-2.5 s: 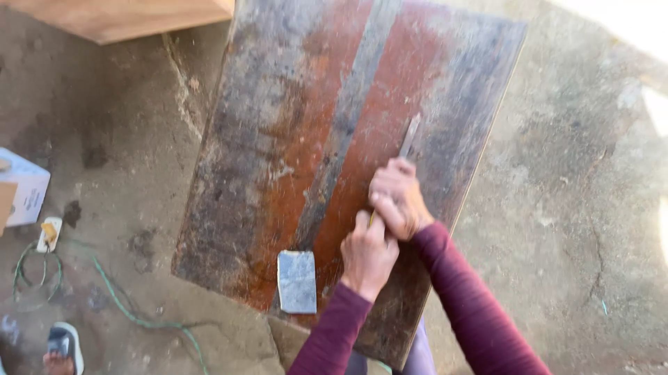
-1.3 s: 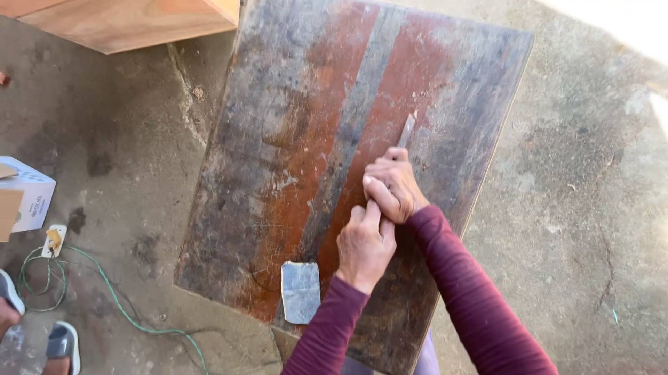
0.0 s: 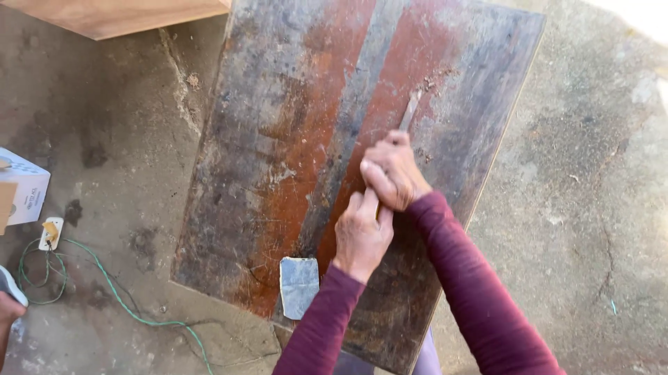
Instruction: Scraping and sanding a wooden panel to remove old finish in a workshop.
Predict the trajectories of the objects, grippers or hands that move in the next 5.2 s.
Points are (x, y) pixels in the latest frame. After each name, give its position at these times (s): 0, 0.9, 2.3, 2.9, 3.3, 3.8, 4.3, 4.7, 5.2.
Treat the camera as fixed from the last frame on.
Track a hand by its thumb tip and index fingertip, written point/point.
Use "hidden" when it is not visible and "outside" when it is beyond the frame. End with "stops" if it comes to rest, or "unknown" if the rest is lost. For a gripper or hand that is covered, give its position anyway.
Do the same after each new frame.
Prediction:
chisel with yellow handle: (392, 162) (405, 158) (400, 178) (398, 150) (400, 154) (388, 192) (378, 195) (378, 217) (391, 215)
left hand: (388, 203)/(378, 191) (401, 200)/(391, 182) (401, 212)/(388, 192) (400, 196)/(385, 181) (402, 204)/(388, 181) (394, 224)/(379, 204) (389, 228)/(370, 206) (380, 247)/(372, 237) (391, 245)/(376, 227)
right hand: (365, 171)/(375, 182) (381, 164)/(389, 176) (376, 180)/(386, 191) (374, 166)/(384, 176) (377, 169)/(385, 177) (365, 193)/(376, 201) (358, 202)/(366, 206) (348, 223)/(357, 226) (363, 220)/(374, 224)

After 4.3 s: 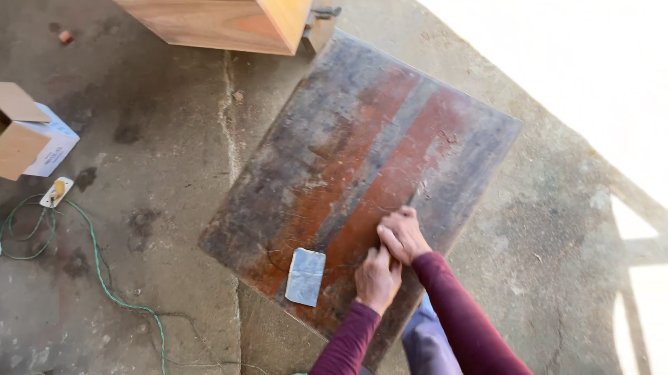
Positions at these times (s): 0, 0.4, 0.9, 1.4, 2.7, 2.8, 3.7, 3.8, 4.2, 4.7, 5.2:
chisel with yellow handle: (400, 229) (398, 246) (413, 244) (417, 233) (419, 239) (418, 233) (426, 243) (424, 240) (429, 231) (426, 236) (429, 221)
left hand: (403, 258)/(391, 237) (396, 271)/(389, 262) (409, 268)/(398, 252) (408, 271)/(399, 265) (409, 266)/(405, 250) (412, 267)/(408, 254) (413, 274)/(413, 246) (412, 273)/(411, 246) (420, 262)/(418, 235) (419, 265)/(417, 238) (422, 257)/(419, 229)
right hand: (383, 231)/(387, 236) (375, 244)/(379, 250) (393, 241)/(399, 248) (399, 231)/(405, 241) (391, 217)/(405, 225) (389, 221)/(403, 229) (416, 241)/(423, 209) (418, 241)/(430, 208) (423, 230)/(443, 198) (421, 234)/(438, 202) (426, 221)/(439, 192)

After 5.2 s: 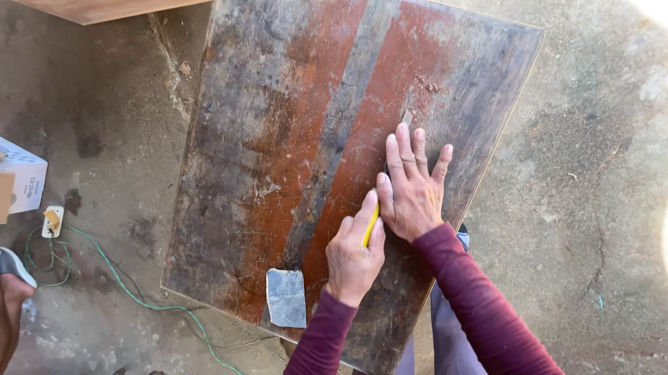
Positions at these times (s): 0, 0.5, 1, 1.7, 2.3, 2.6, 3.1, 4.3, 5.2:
chisel with yellow handle: (383, 183) (387, 201) (395, 181) (392, 193) (398, 202) (397, 206) (392, 168) (394, 182) (395, 182)
left hand: (378, 229)/(369, 199) (383, 236)/(374, 204) (386, 225)/(378, 196) (388, 234)/(378, 204) (393, 244)/(384, 213) (391, 242)/(385, 213) (386, 215)/(378, 185) (387, 224)/(379, 194) (392, 215)/(384, 183)
right hand: (382, 181)/(394, 142) (387, 192)/(398, 152) (395, 174)/(408, 135) (395, 185)/(402, 145) (400, 196)/(410, 157) (399, 196)/(411, 158) (394, 162)/(403, 123) (397, 172)/(406, 133) (398, 167)/(406, 127)

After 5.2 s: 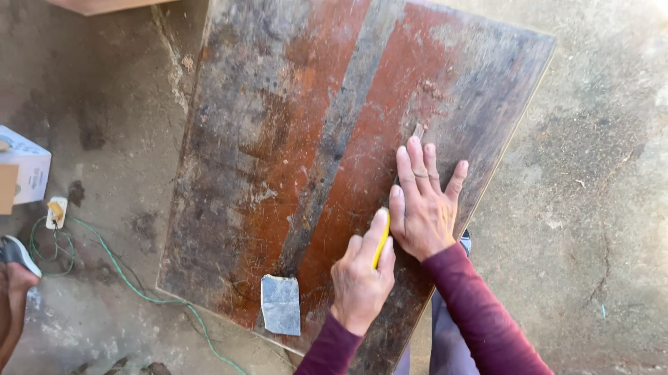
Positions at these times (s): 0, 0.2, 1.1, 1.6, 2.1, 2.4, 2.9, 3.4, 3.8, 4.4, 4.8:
chisel with yellow handle: (394, 200) (395, 185) (399, 193) (397, 162) (395, 191) (390, 197) (391, 170) (394, 198) (396, 193) (412, 165) (412, 175)
left hand: (391, 234)/(382, 202) (391, 226)/(382, 195) (394, 233)/(386, 203) (395, 211)/(385, 179) (396, 222)/(386, 191) (392, 228)/(383, 196) (390, 217)/(379, 185) (394, 234)/(384, 202) (396, 231)/(386, 199) (406, 212)/(400, 179) (408, 218)/(402, 185)
right hand: (397, 184)/(404, 144) (399, 174)/(406, 132) (401, 181)/(413, 139) (400, 152)/(408, 110) (397, 171)/(405, 130) (392, 178)/(399, 136) (393, 157)/(400, 114) (395, 181)/(403, 139) (399, 176)/(407, 136) (415, 154)/(425, 111) (415, 166)/(425, 123)

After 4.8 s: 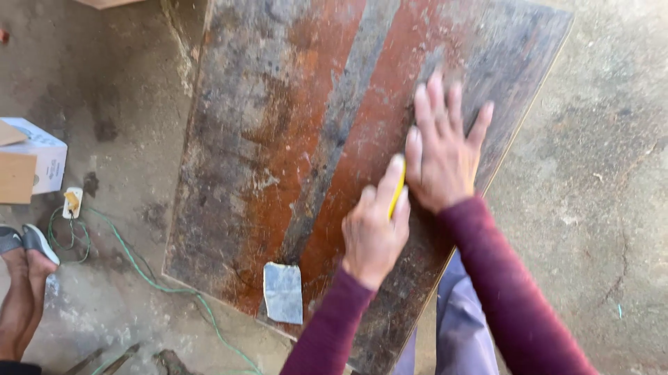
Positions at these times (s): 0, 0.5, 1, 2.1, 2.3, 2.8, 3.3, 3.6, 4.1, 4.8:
chisel with yellow handle: (408, 147) (411, 157) (406, 182) (404, 165) (405, 166) (406, 169) (316, 213) (302, 222) (313, 235) (316, 218)
left hand: (404, 191)/(396, 157) (408, 192)/(401, 159) (403, 219)/(394, 188) (403, 204)/(393, 173) (402, 208)/(392, 175) (403, 205)/(393, 174) (330, 252)/(309, 233) (320, 257)/(299, 242) (337, 259)/(317, 259) (341, 252)/(323, 254)
right hand: (411, 138)/(421, 93) (415, 138)/(425, 93) (410, 164)/(419, 120) (409, 150)/(416, 105) (407, 151)/(413, 107) (408, 151)/(418, 106) (355, 254)/(333, 221) (355, 201)/(330, 168) outside (577, 42)/(603, 52)

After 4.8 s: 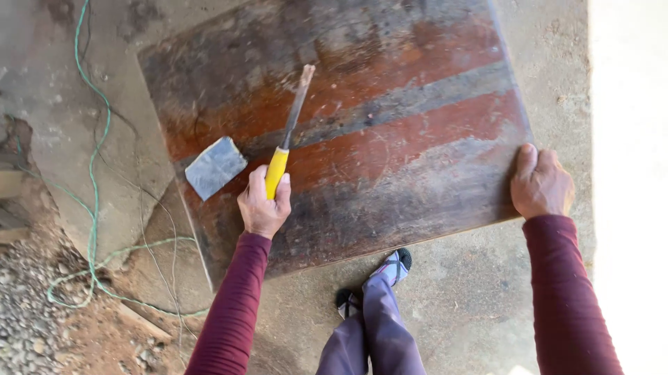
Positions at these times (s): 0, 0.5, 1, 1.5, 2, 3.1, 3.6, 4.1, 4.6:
chisel with yellow handle: (287, 135) (297, 139) (276, 120) (310, 182) (312, 185) (419, 299) (473, 349) (474, 344) (467, 330)
worn wooden table with red-striped top: (336, 123) (362, 169) (366, 175) (355, 170) (366, 169) (403, 163) (411, 227) stops
left hand: (285, 177)/(269, 169) (286, 165)/(272, 156) (280, 136)/(269, 136) (330, 207)/(316, 216) (328, 208)/(313, 217) (438, 333)/(418, 324) outside/(475, 363) outside/(497, 356) (502, 368)/(499, 348)
right hand: (527, 148)/(531, 167) (484, 288)/(485, 295) (410, 332)/(416, 316) (528, 122)/(547, 108) (563, 124)/(569, 135) (571, 144)/(578, 124) (466, 373)/(449, 354) outside/(472, 369) (452, 368)/(467, 354)

